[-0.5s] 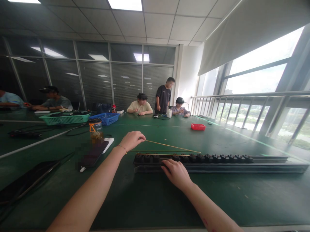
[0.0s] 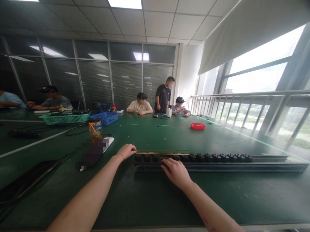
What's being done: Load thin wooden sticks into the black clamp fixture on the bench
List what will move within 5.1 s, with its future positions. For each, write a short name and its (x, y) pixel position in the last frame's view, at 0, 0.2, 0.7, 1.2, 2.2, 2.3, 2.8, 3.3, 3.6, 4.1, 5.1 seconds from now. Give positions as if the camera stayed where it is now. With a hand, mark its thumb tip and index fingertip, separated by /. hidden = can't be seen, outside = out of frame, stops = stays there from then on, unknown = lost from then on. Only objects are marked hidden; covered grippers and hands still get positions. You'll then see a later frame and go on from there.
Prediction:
long black clamp fixture: (217, 164) (217, 164) (217, 164) (217, 164) (217, 164) (217, 164) (218, 165) (246, 166) (254, 166) (259, 167) (250, 167)
thin wooden stick: (164, 153) (162, 152) (157, 154) stops
thin wooden stick: (162, 154) (162, 154) (162, 155) (160, 144) (160, 152) (160, 151) (159, 151) (159, 150) (159, 151) (159, 151) (155, 152)
left hand: (136, 151)/(136, 153) (135, 152)/(135, 153) (143, 154)/(143, 154) (141, 146)/(141, 147) (136, 152)/(139, 150) (137, 152)/(139, 152) (135, 151)/(137, 152) (135, 151)/(137, 152) (135, 151)/(136, 152) (135, 152)/(137, 152) (132, 151)/(135, 153)
right hand: (163, 165)/(162, 162) (163, 165)/(161, 162) (162, 166)/(161, 162) (162, 167)/(161, 163) (162, 166)/(161, 162) (161, 166)/(161, 162) (161, 166)/(164, 167) (198, 168)/(197, 166) (216, 169)/(214, 167) (228, 165)/(226, 166) (142, 159)/(143, 154)

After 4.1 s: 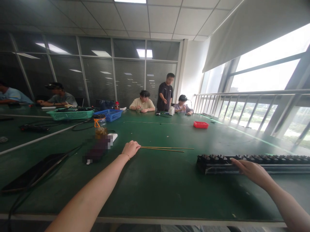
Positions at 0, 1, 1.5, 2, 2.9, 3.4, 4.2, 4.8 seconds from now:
long black clamp fixture: (264, 165) (257, 164) stops
thin wooden stick: (168, 148) (164, 149) (167, 151) (164, 147) (227, 146) (231, 154) (233, 154) (235, 154)
thin wooden stick: (162, 150) (160, 149) (164, 150) (163, 148) (226, 147) (230, 155) (233, 154) (234, 155)
thin wooden stick: (163, 147) (158, 148) (163, 150) (161, 147) (223, 146) (227, 154) (229, 154) (231, 154)
right hand: (232, 162)/(230, 163) (146, 154)/(147, 150) unknown

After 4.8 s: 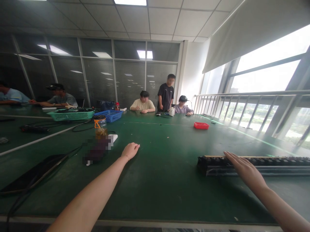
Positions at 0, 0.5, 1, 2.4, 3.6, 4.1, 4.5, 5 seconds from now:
long black clamp fixture: (264, 167) (264, 167) (264, 167) (264, 167) (257, 165) (226, 164) (217, 164) (217, 164)
thin wooden stick: (237, 157) (237, 157) (237, 157) (230, 157) stops
thin wooden stick: (236, 157) (235, 157) (235, 157) (166, 153) stops
thin wooden stick: (233, 157) (233, 157) (233, 157) (167, 154) stops
right hand: (238, 166)/(225, 153) (238, 165)/(224, 154) (238, 166)/(224, 153) (235, 164)/(227, 154) (210, 167)/(212, 167) (170, 166)/(175, 166) (159, 167)/(164, 166) (163, 166)/(164, 163)

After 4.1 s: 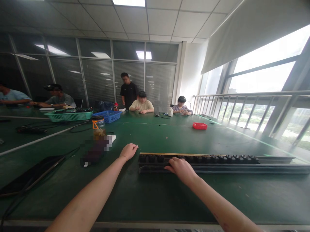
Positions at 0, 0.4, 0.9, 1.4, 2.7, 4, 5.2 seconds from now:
long black clamp fixture: (222, 164) (213, 164) stops
thin wooden stick: (174, 155) (174, 155) (174, 155) (165, 154) (172, 143) (165, 150) (165, 150)
thin wooden stick: (172, 155) (172, 155) (172, 155) (172, 155) (172, 155) (172, 155) (163, 153)
left hand: (138, 146)/(138, 150) (137, 145)/(137, 148) (141, 149)/(141, 148) (142, 154)/(141, 153) (143, 143)/(144, 144) (143, 147)/(143, 147) (143, 153)/(143, 153)
right hand: (166, 166)/(171, 166) (156, 168)/(161, 167) (159, 167)/(161, 164) (159, 167)/(159, 163) (161, 167)/(162, 164) stops

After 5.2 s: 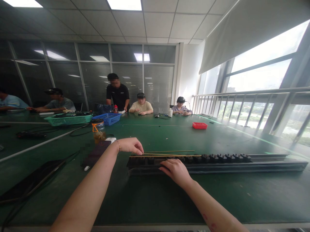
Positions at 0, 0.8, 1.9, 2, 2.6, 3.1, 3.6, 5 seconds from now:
thin wooden stick: (162, 155) (157, 147) (157, 152) (157, 152) (156, 151) stops
thin wooden stick: (165, 156) (165, 156) (165, 156) (165, 156) (165, 156) (165, 156) (165, 156) (165, 147)
left hand: (142, 155)/(142, 155) (143, 148)/(143, 149) (143, 153)/(143, 154) (143, 153)/(143, 154) (141, 151)/(141, 152) (139, 150)/(139, 152) (141, 144)/(140, 146) (141, 146)/(143, 146)

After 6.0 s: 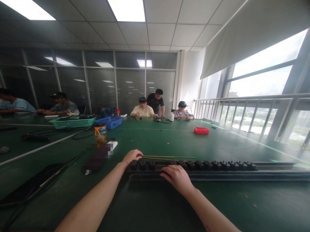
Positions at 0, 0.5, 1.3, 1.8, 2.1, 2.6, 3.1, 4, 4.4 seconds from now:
left hand: (142, 157)/(143, 158) (141, 156)/(143, 156) (137, 157)/(139, 155) (136, 157)/(137, 158) (135, 157)/(135, 155) (133, 156)/(134, 157) (139, 157)/(142, 156) (139, 157)/(143, 158) (138, 159)/(143, 158)

